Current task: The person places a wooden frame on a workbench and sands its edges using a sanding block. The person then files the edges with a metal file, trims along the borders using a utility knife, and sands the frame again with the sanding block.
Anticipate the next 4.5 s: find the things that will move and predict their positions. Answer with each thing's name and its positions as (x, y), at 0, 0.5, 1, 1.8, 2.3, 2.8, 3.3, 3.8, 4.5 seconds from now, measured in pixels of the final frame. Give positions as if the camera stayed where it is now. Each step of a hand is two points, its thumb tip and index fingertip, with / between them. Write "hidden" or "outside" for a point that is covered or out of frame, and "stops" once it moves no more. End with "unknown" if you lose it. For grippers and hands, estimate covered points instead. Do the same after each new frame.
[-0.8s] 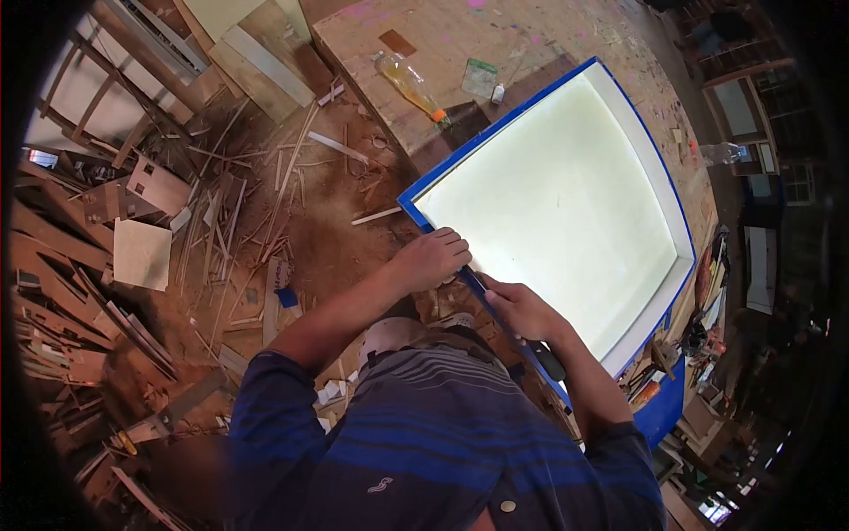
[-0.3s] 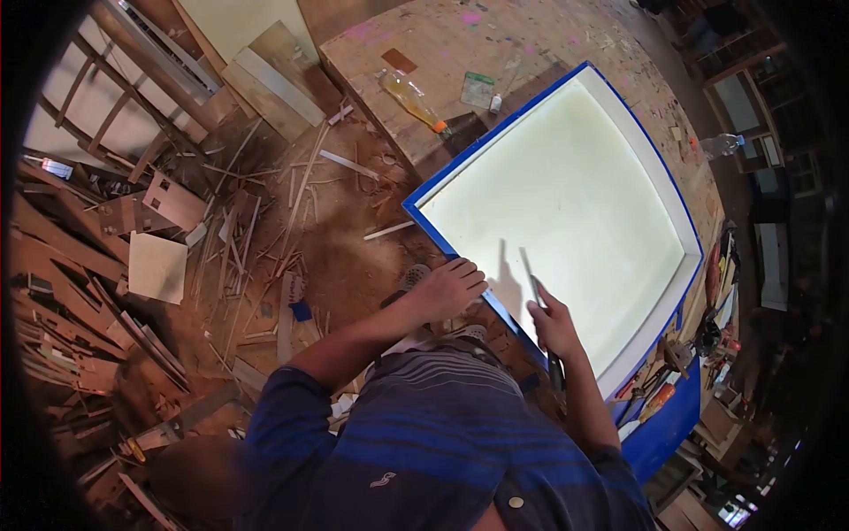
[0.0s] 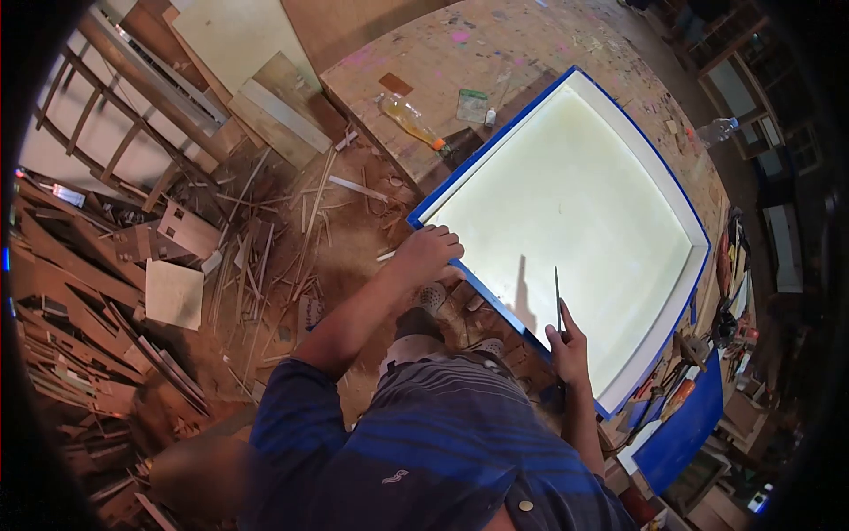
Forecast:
white wooden frame with blue edges: (568, 232) (568, 232) (568, 232) (568, 232) (568, 226) (552, 221) (558, 231) (572, 232) (578, 225)
metal file with black handle: (560, 316) (553, 345) (557, 359) (607, 437) (635, 391) stops
dark sanding block: hidden hidden hidden (625, 399) (625, 399) (621, 391) (647, 422) (617, 257) (480, 174)
left hand: (464, 278)/(456, 257) (412, 216)/(411, 214) (456, 295)/(472, 263) (586, 436)/(610, 423) (597, 421)/(614, 412) (547, 363)/(546, 348) (448, 193)/(446, 179) (430, 203)/(427, 191) (408, 222)/(402, 212)
right hand: (548, 330)/(561, 302) (539, 345)/(560, 321) (550, 367)/(571, 353) (611, 444)/(627, 437) (625, 411)/(637, 404) (611, 396)/(629, 392) (642, 415)/(652, 425) (608, 257)/(630, 242) (476, 188)/(478, 159)

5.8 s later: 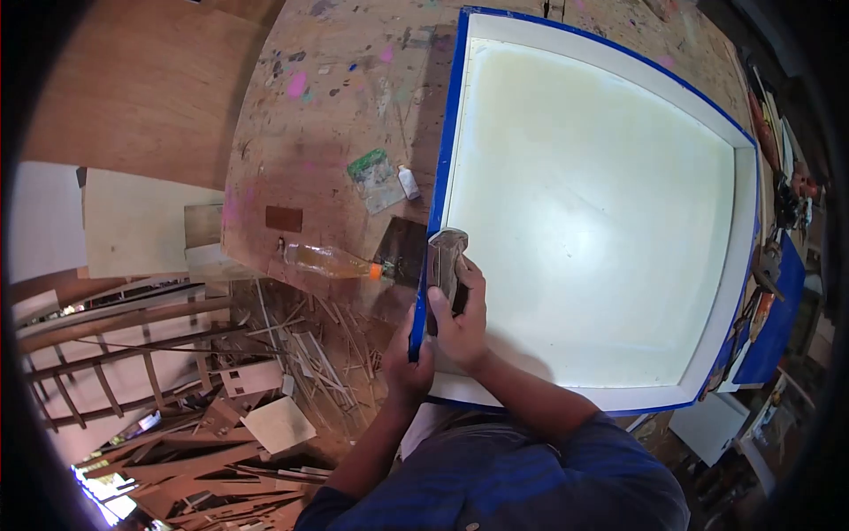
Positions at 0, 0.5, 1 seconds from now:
white wooden frame with blue edges: (590, 219) (599, 223) (604, 231)
dark sanding block: (447, 267) (577, 151) (741, 364)
right hand: (432, 289)/(456, 259) (580, 133)/(590, 123) (735, 368)/(747, 361)

